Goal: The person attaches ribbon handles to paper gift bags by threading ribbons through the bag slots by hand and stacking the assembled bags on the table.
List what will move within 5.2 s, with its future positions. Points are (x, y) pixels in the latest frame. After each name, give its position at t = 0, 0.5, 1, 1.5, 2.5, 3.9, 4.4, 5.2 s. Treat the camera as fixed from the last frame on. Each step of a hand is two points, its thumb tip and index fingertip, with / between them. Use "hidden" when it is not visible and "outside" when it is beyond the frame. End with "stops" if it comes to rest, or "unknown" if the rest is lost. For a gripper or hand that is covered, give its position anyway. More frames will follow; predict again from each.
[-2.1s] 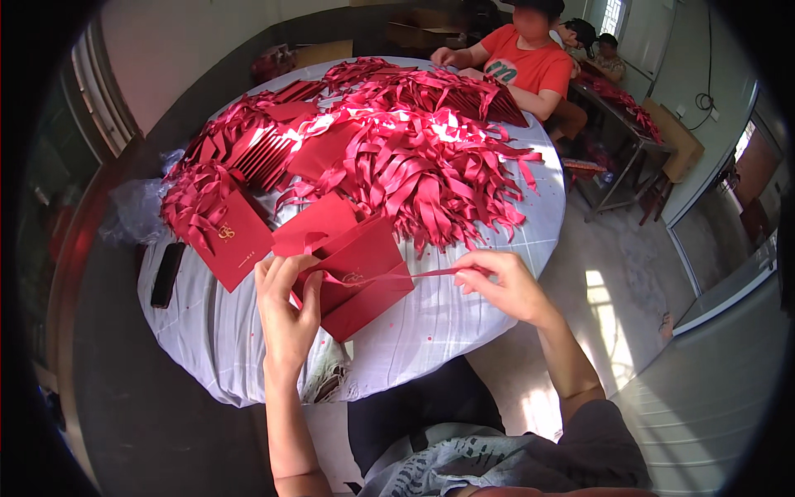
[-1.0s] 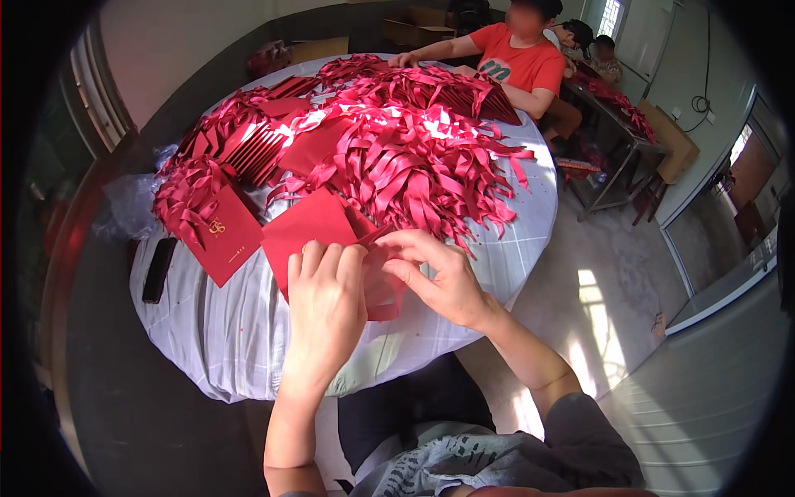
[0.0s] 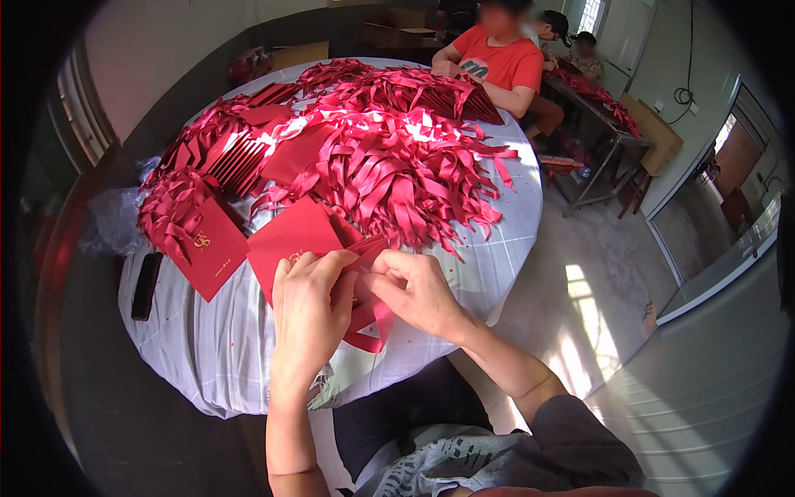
red paper gift bag: (360, 288) (363, 292) (362, 291) (376, 293) (378, 293) (365, 319) (373, 331) (395, 342)
red satin ribbon: (375, 340) (374, 348) (379, 325) (394, 322) (365, 231) (373, 255) (371, 268) (371, 274)
left hand: (347, 276)/(349, 259) (351, 287)/(359, 266) (342, 280)/(343, 254) (353, 289)/(350, 271) (351, 289)/(351, 284) (323, 280)/(326, 305) (319, 271)/(314, 279) (363, 319)/(350, 293)
right hand: (370, 277)/(380, 281) (369, 279)/(376, 277) (380, 255)/(377, 245) (361, 271)/(372, 264) (377, 208)/(341, 220) (362, 251)/(357, 245) (376, 252)/(372, 251) (383, 259)/(381, 262)

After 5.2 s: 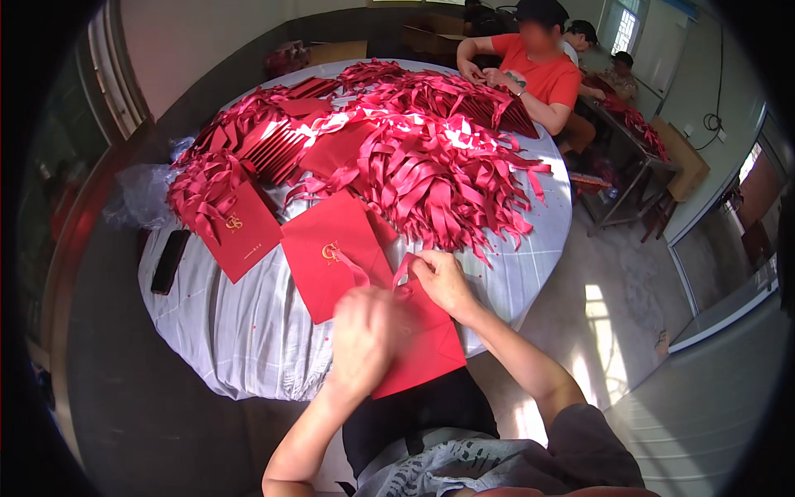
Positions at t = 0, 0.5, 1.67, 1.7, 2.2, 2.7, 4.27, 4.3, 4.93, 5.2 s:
red paper gift bag: (420, 342) (413, 349) (423, 356) (424, 357) (405, 360) (414, 337) (391, 313) stops
red satin ribbon: (402, 273) (402, 281) (359, 270) (356, 266) (368, 275) (382, 284) (362, 285) (363, 282) (356, 281) (348, 279)
left hand: (392, 316)/(384, 289) (438, 360)/(429, 308) (435, 352)/(426, 314) (432, 352)/(423, 317) (425, 357)/(417, 319) (429, 396)/(426, 332) (352, 322)/(355, 307) (349, 322)/(351, 308) (339, 321)/(354, 303) (340, 321)/(348, 309)
right hand: (416, 260)/(413, 263) (399, 262)/(410, 269) (361, 284)/(377, 274) (355, 287)/(373, 279) (342, 285)/(357, 277) (446, 270)/(448, 269) (418, 318)/(416, 305) (418, 319)/(417, 306) (411, 313)/(410, 301) (410, 311)/(410, 297)

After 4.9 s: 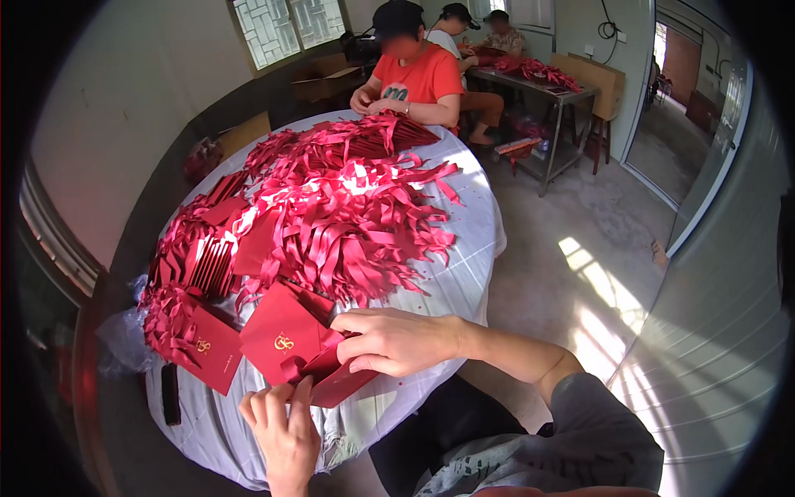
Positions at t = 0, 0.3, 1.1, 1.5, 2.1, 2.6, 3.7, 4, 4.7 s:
red paper gift bag: (338, 378) (338, 379) (326, 351) (323, 349) (323, 356) (338, 352) (349, 341) (352, 338) (342, 372)
red satin ribbon: (298, 365) (291, 366) (272, 351) (270, 349) (270, 346) (280, 342) (297, 346) (302, 342) (306, 345)
red satin ribbon: hidden hidden hidden (387, 293) (346, 361) (321, 362) (353, 361) (354, 356) (340, 351)
left hand: (303, 401)/(304, 383) (302, 401)/(302, 390) (289, 378)/(284, 370) (286, 373)/(282, 363) (287, 370)/(284, 355) (301, 363)/(302, 351) (324, 370)/(315, 350) (329, 366)/(322, 348) (326, 373)/(324, 355)
right hand: (355, 372)/(350, 363) (353, 371)/(348, 360) (405, 261)/(413, 248) (401, 325)/(385, 299) (356, 361)/(351, 356) (327, 365)/(327, 357) (341, 361)/(349, 359) (344, 359)/(355, 357) (345, 364)/(341, 337)

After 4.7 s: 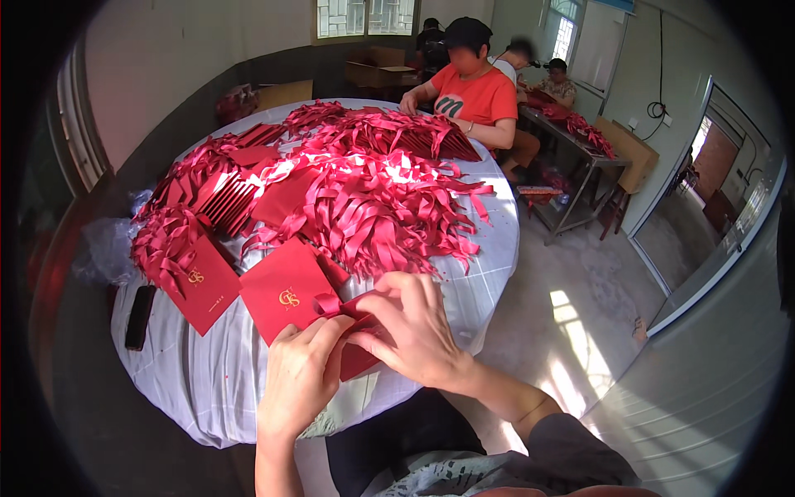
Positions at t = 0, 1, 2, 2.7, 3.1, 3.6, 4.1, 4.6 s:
red paper gift bag: (356, 342) (376, 344) (382, 335) (337, 317) (336, 321) (338, 318) stops
red satin ribbon: (328, 304) (320, 315) (328, 325) hidden hidden hidden hidden hidden
red satin ribbon: (360, 321) (382, 351) (323, 310) (307, 323) (349, 338) (377, 337) (403, 336) (368, 364)
left hand: (338, 339)/(344, 319) (355, 348)/(341, 335) (363, 350)/(362, 341) (310, 329)/(305, 323) (306, 333)/(303, 325) (301, 337)/(299, 315) (322, 310)/(317, 299) (324, 300)/(321, 286)
right hand: (360, 335)/(367, 306) (351, 334)/(346, 334) (287, 265)/(292, 271) (352, 346)/(359, 332) (420, 339)/(418, 335) (448, 334)/(444, 325) (462, 331)/(458, 317) (400, 320)/(389, 312)

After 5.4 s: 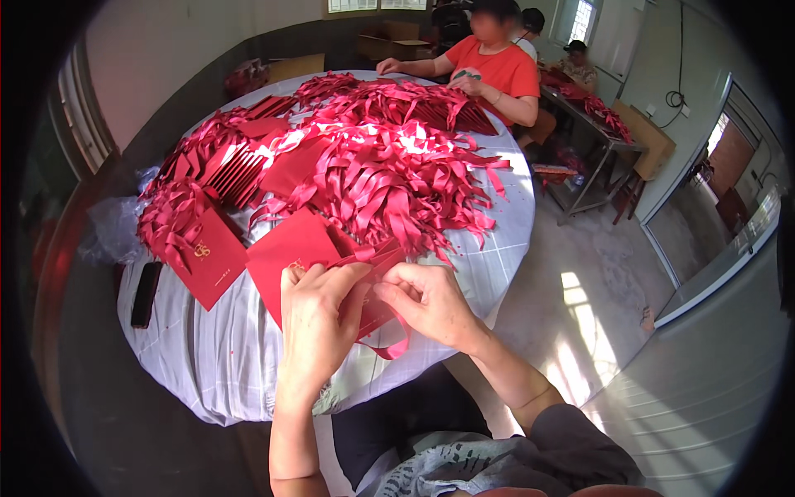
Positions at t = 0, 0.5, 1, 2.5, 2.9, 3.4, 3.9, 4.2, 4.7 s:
red paper gift bag: (370, 296) (383, 299) (389, 308) (389, 307) (392, 296) (392, 298) (394, 298) stops
red satin ribbon: (395, 345) (392, 339) (389, 318) (393, 310) (374, 253) (379, 243) (385, 253) (386, 257) (387, 240)
left hand: (362, 289)/(364, 270) (368, 292)/(379, 271) (367, 294)/(381, 269) (363, 293)/(371, 281) (368, 296)/(372, 291) (384, 304)/(375, 294) (389, 307)/(381, 303) stops
right hand: (380, 287)/(386, 292) (393, 285)/(398, 282) (389, 288)/(400, 278) (372, 273)/(371, 273) (365, 206)/(362, 215) (386, 229)/(370, 233) (379, 249)/(385, 250) (387, 250)/(404, 262) (376, 244)/(368, 236)

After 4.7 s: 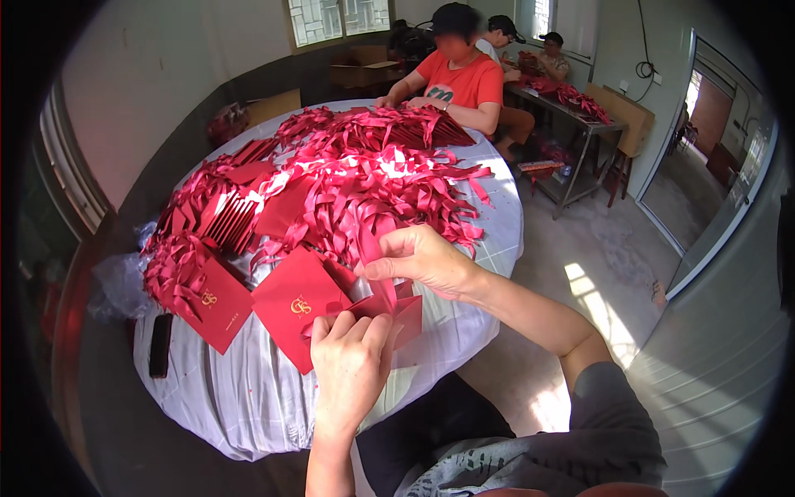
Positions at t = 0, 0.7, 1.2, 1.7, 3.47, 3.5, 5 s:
red paper gift bag: (397, 319) (395, 324) (397, 325) (380, 339) (391, 371) (391, 370) (209, 261)
red satin ribbon: hidden hidden hidden (338, 316) (315, 325) (316, 325) hidden
red satin ribbon: (376, 267) (387, 275) (389, 279) (388, 301) (333, 322) (334, 322) hidden
left hand: (392, 330)/(383, 328) (392, 329)/(380, 332) (391, 327)/(377, 335) (290, 325)/(287, 329) (413, 386)/(405, 355) (420, 390)/(408, 353) (199, 297)/(196, 258)
right hand: (366, 273)/(358, 266) (365, 233)/(368, 241) (380, 298)/(365, 306) (379, 275)/(373, 285) (337, 327)/(350, 321) (337, 327)/(350, 321) (437, 296)/(439, 297)

